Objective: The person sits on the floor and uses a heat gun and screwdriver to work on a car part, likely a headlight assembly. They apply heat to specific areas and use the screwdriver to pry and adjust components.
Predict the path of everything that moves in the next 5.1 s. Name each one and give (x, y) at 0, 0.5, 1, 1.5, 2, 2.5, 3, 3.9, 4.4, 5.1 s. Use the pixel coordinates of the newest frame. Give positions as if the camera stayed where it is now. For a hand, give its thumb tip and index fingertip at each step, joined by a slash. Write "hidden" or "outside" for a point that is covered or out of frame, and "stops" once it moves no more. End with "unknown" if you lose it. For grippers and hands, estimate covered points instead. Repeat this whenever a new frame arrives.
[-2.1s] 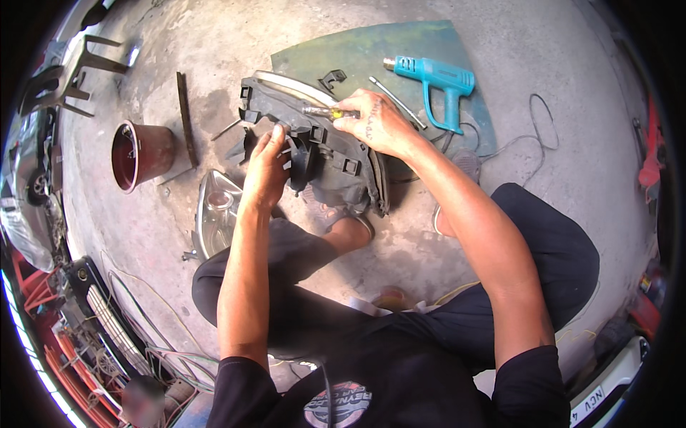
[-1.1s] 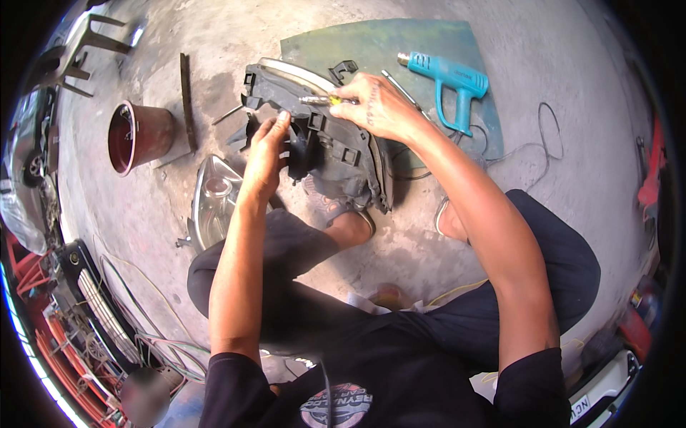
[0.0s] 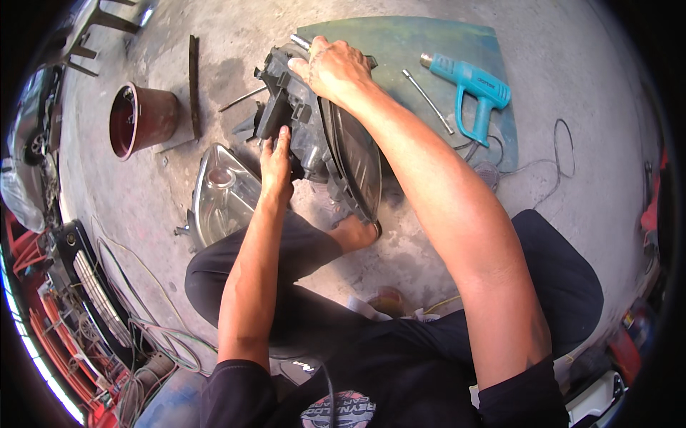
black headlight housing: (322, 131) (329, 121) (346, 116) (343, 119) (346, 117) (345, 117) (350, 121) stops
turquoise heat gun: (475, 88) (475, 88) (475, 88) (475, 88) (475, 86) (476, 60) (495, 21) (409, 48) (406, 45) (411, 50)
ratchet wrench with yellow band: (317, 51) (351, 72) (390, 98) (429, 92) (432, 104) (436, 122) (441, 151) (441, 151) hidden hidden
left hand: (284, 126)/(276, 134) (265, 143)/(265, 134) (352, 141)/(322, 123) (342, 145)/(317, 135) (346, 147)/(320, 135) (346, 150)/(322, 138) (347, 144)/(325, 133) (348, 146)/(327, 130) (348, 145)/(324, 129) (347, 145)/(320, 135)
right hand: (292, 62)/(319, 54) (333, 82)/(349, 70) (379, 106)/(383, 83) (431, 95)/(426, 83) (482, 115)/(500, 111) (479, 85)/(479, 78) (549, 72)/(510, 51) (486, 80)/(448, 80) (485, 66)/(452, 85) (470, 75)/(447, 92)

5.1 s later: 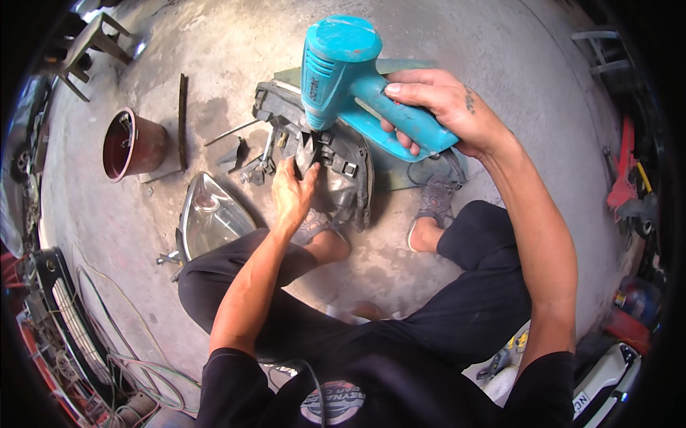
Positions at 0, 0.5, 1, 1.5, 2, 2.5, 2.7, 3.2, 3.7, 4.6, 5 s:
turquoise heat gun: (354, 79) (351, 84) (354, 85) (357, 85) (357, 85) (363, 87) (367, 89) (372, 91) (375, 96) (426, 95) (415, 90)
right hand: (389, 88)/(380, 104) (386, 92)/(378, 107) (386, 91)/(378, 107) (386, 91)/(378, 105) (389, 87)/(379, 102) (393, 87)/(380, 101) (393, 89)/(381, 101) (400, 88)/(386, 102) (402, 88)/(390, 103) (433, 129)/(433, 110) (387, 133)/(389, 129)

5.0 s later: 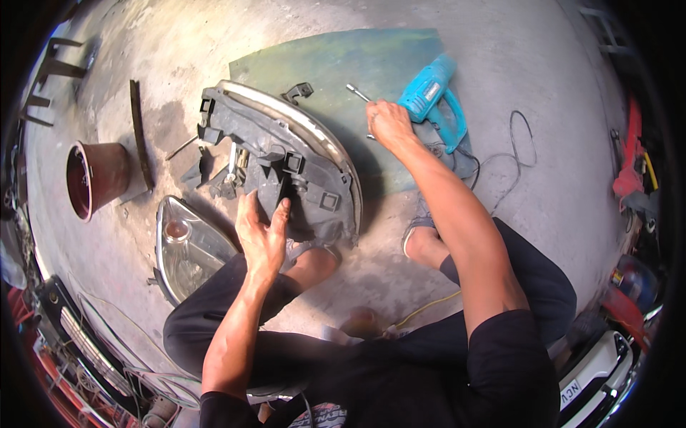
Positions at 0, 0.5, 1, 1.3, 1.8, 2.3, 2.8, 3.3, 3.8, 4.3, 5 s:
ratchet wrench with yellow band: (392, 140) (386, 136) (328, 97) (306, 103) (292, 106) (278, 109) (282, 112) (291, 108) (308, 107) (292, 123) (299, 125)
left hand: (288, 201)/(263, 193) (290, 201)/(262, 192) (289, 198)/(270, 189) (290, 200)/(273, 188) (291, 199)/(273, 182) (289, 199)/(270, 184) (291, 200)/(274, 187) (291, 200)/(271, 185) (294, 202)/(270, 192) (262, 184)/(242, 123) (266, 185)/(263, 123)
right hand: (372, 120)/(374, 115) (386, 139)/(379, 127) (306, 138)/(308, 137) (290, 151)/(300, 148) (280, 154)/(293, 149) (279, 147)/(283, 145) (277, 154)/(286, 149) (280, 147)/(285, 142) (292, 123)/(300, 117) (277, 137)/(285, 124) (284, 142)/(293, 123)

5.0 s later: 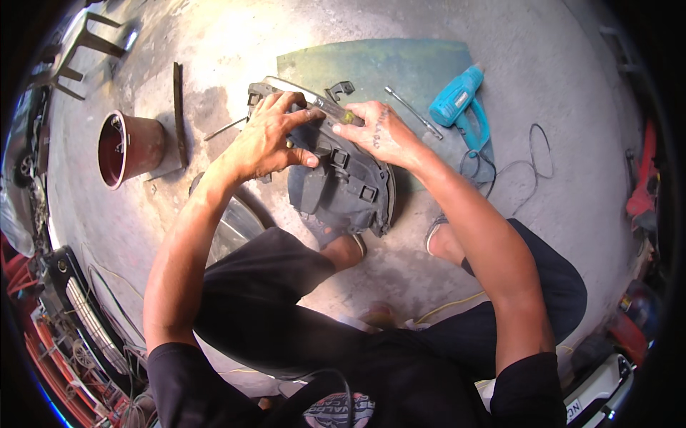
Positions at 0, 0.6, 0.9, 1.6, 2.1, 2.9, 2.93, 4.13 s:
ratchet wrench with yellow band: (352, 119) (391, 121) (377, 114) (355, 104) (359, 102) (381, 94) (378, 95) (353, 108)
right hand: (336, 132)/(343, 117) (361, 142)/(359, 136) (352, 143)/(354, 145) (334, 141)/(346, 141) (339, 140)/(341, 144) (356, 129)/(362, 125) (354, 130)/(360, 126) (334, 152)/(344, 148)

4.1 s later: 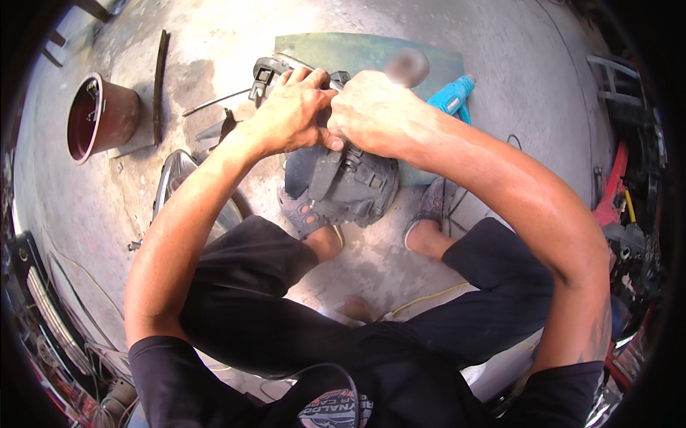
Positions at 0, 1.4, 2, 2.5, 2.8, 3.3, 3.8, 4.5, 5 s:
ratchet wrench with yellow band: (377, 96) (382, 181) (379, 184) (396, 165) (397, 147) (397, 144) (395, 143) (402, 130) (395, 132)
left hand: (334, 145)/(338, 98) (322, 148)/(333, 101) (319, 155)/(329, 102) (321, 154)/(329, 104) (327, 156)/(334, 106) (330, 154)/(336, 106) (332, 154)/(334, 106) stops
right hand: (351, 137)/(360, 134) (366, 179)/(372, 178) (360, 182)/(367, 179) (383, 165)/(387, 167) (379, 149)/(377, 152) (369, 149)/(369, 153) (374, 151)/(374, 154) (367, 143)/(371, 145) (356, 152)/(361, 152)

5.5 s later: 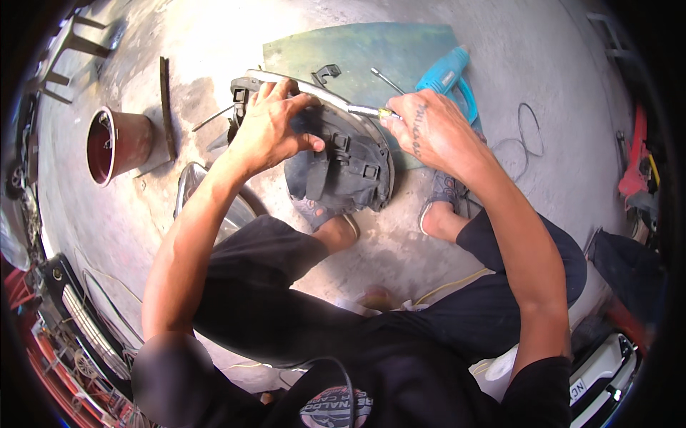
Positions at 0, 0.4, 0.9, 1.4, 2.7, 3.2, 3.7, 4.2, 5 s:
ratchet wrench with yellow band: (399, 117) (393, 129) (374, 113) (376, 116) (404, 130) (382, 122) (384, 123) (409, 127) (368, 148)
left hand: (315, 146)/(313, 102) (318, 150)/(313, 101) (324, 148)/(314, 101) (321, 153)/(312, 101) (321, 149)/(309, 100) (324, 151)/(307, 99) (326, 148)/(312, 98) (320, 141)/(310, 96) (291, 151)/(284, 103)
right hand: (390, 121)/(398, 125) (367, 134)/(369, 137) (343, 136)/(348, 139) (345, 140)/(352, 142) (388, 138)/(388, 137) (354, 136)/(355, 137) (358, 137)/(354, 132) (399, 133)/(398, 120) (364, 160)/(364, 139)

